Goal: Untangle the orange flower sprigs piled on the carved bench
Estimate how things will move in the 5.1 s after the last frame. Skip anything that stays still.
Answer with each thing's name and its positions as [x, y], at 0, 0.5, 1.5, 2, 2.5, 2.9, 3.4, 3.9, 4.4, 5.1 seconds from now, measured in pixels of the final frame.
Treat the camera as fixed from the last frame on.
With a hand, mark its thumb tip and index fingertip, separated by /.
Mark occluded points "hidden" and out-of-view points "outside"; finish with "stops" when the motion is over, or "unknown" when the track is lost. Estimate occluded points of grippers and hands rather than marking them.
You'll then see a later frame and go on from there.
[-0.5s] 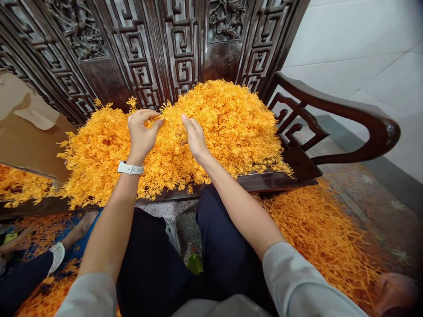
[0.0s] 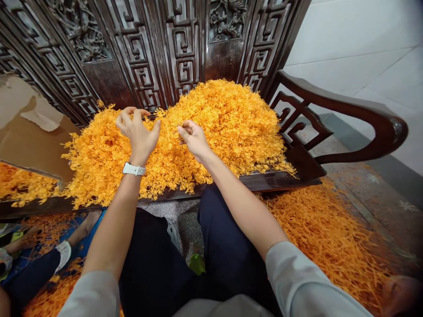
orange flower sprig: [157, 120] [168, 123] [152, 117] [168, 120] [174, 119] [178, 127] [184, 128] [184, 125] [177, 130] [174, 131]
left hand: [163, 122]/[151, 118] [176, 123]/[172, 130] [166, 115]/[163, 124] [174, 131]/[171, 124] [170, 128]/[171, 121] [180, 130]/[171, 116] [191, 132]/[178, 129] [193, 129]/[176, 128] [181, 138]/[169, 132] [178, 139]/[167, 130]
right hand: [177, 126]/[180, 129] [178, 131]/[180, 126] [192, 113]/[187, 122] [189, 112]/[187, 118] [199, 118]/[202, 116] [193, 115]/[192, 122] [205, 113]/[201, 124] [203, 111]/[200, 130] [188, 111]/[190, 131] [202, 110]/[205, 132]

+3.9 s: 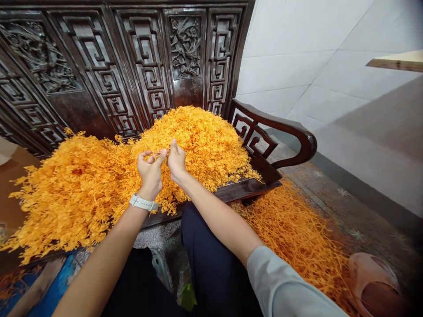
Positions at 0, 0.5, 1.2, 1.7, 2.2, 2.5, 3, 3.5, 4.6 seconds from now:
orange flower sprig: [159, 150] [152, 154] [149, 156] [145, 142] [147, 147] [150, 149] [129, 143] [133, 142] [129, 138]
left hand: [167, 153]/[151, 153] [157, 162]/[144, 157] [153, 163]/[141, 155] [165, 165]/[156, 152] [161, 168]/[156, 154] [160, 166]/[159, 147] [138, 145]/[143, 151] [145, 146]/[148, 158] [150, 149]/[138, 145]
right hand: [174, 136]/[174, 153] [160, 137]/[165, 154] [174, 135]/[179, 154] [168, 135]/[163, 152] [152, 147]/[156, 160] [160, 135]/[166, 153] [168, 109]/[168, 124] [142, 133]/[147, 147] [145, 137]/[154, 150]

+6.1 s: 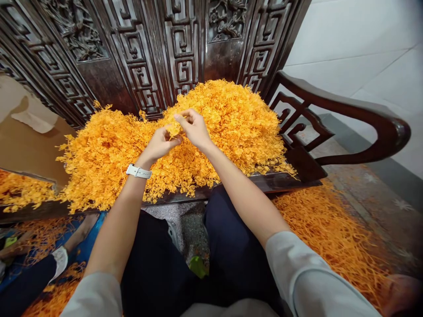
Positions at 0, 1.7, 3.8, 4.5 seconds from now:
orange flower sprig: [172, 127] [153, 106] [125, 123] [152, 110]
left hand: [185, 141]/[181, 135] [168, 119]/[156, 122] [132, 127]/[124, 126] [146, 107]/[150, 119]
right hand: [174, 112]/[180, 119] [191, 106]/[189, 110] [219, 96]/[207, 99] [189, 107]/[190, 116]

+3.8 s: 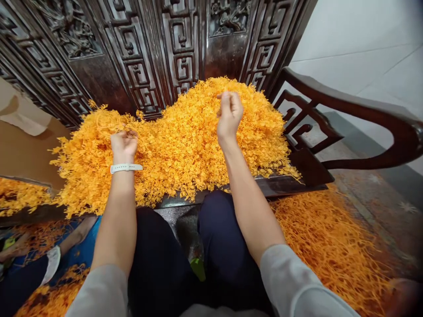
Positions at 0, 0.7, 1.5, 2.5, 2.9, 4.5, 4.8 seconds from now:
orange flower sprig: [120, 125] [148, 112] [152, 106] [162, 118] [176, 122] [168, 121] [158, 111]
left hand: [128, 129]/[120, 128] [141, 108]/[147, 121] [178, 118]/[170, 117] [176, 114]/[173, 118] [191, 114]/[190, 119] [177, 109]/[180, 124] [159, 101]/[171, 117]
right hand: [221, 96]/[207, 98] [188, 108]/[189, 118] [186, 112]/[186, 116] [198, 99]/[191, 113] [203, 102]/[193, 115] [187, 111]/[190, 125] [183, 113]/[186, 124]

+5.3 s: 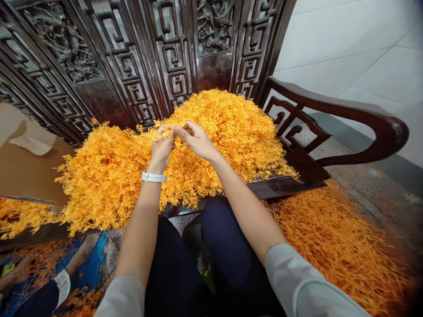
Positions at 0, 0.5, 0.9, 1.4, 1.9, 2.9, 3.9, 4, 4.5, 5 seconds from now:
orange flower sprig: [164, 133] [173, 132] [167, 130] [165, 127] [144, 123] [162, 128] [166, 133] [168, 133] [145, 124] [138, 131]
left hand: [178, 124]/[172, 132] [180, 121]/[179, 139] [163, 118]/[169, 123] [174, 128]/[167, 119] [154, 130]/[146, 125] [170, 122]/[171, 124] [181, 133]/[176, 140] [187, 139]/[180, 140] [175, 125]/[174, 133] [151, 123]/[151, 134]
right hand: [174, 128]/[180, 134] [186, 120]/[190, 125] [198, 125]/[201, 116] [174, 136]/[181, 139] [190, 127]/[189, 119] [180, 135]/[182, 130] [191, 123]/[191, 117] [176, 132]/[178, 124] [188, 123]/[181, 125] [175, 130]/[170, 142]

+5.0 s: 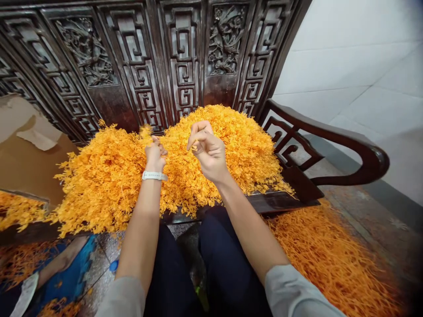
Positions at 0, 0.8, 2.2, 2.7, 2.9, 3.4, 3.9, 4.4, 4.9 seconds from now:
orange flower sprig: [147, 135] [166, 129] [161, 143] [149, 115] [163, 129] [129, 140] [140, 130] [137, 138] [162, 128]
left hand: [160, 129]/[158, 139] [190, 135]/[187, 137] [160, 132]/[154, 137] [169, 124]/[165, 130] [175, 129]/[169, 130] [127, 131]/[125, 137] [166, 133]/[163, 136] [141, 134]/[134, 138] [177, 138]/[172, 148]
right hand: [188, 138]/[182, 149] [194, 133]/[195, 135] [171, 156]/[175, 152] [173, 143]/[179, 142] [182, 140]/[188, 150] [177, 143]/[177, 140] [172, 152]/[170, 149] [155, 197]/[161, 193] [180, 142]/[185, 138]

